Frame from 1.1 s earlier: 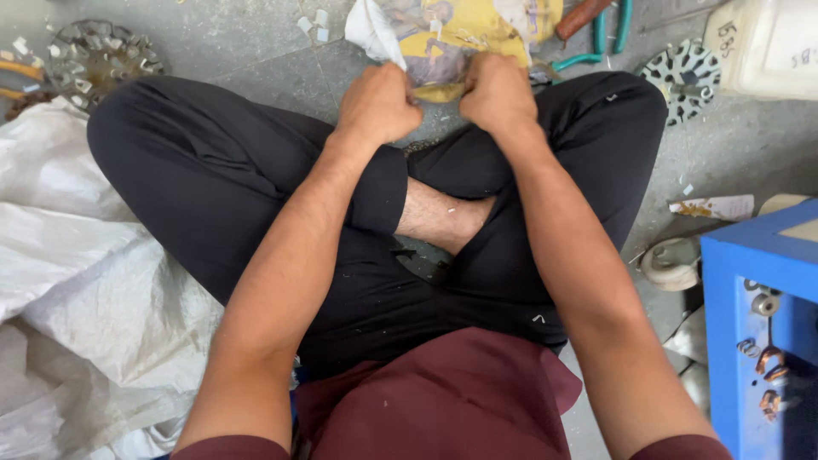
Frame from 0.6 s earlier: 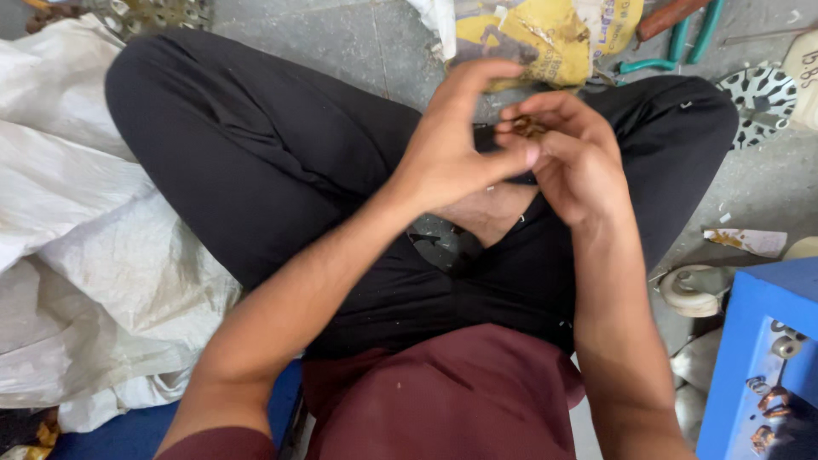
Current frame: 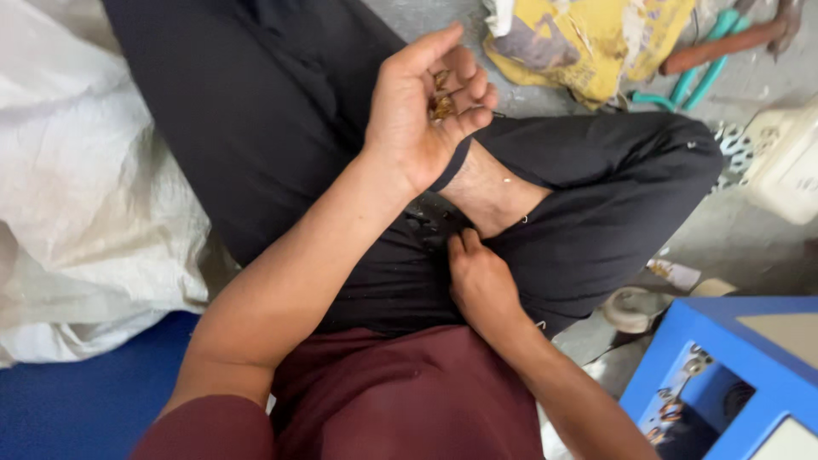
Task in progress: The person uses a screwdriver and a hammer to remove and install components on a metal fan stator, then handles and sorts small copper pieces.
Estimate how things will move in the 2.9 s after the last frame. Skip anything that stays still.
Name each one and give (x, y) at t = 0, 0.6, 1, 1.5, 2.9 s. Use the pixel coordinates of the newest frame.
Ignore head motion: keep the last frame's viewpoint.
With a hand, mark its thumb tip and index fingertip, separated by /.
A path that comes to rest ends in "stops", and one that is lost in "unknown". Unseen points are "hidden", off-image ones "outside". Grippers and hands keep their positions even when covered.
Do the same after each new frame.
bunch of small copper pieces: (442, 102) (482, 129) (505, 144) (487, 120) (488, 112)
left hand: (450, 31)/(461, 74) (498, 46)/(507, 82) (531, 90)/(550, 127) (504, 67)/(519, 101) (505, 63)/(513, 96)
right hand: (467, 266)/(456, 239) (456, 224)/(449, 212) (517, 178)/(536, 144) (461, 242)/(438, 221) (452, 223)/(445, 213)

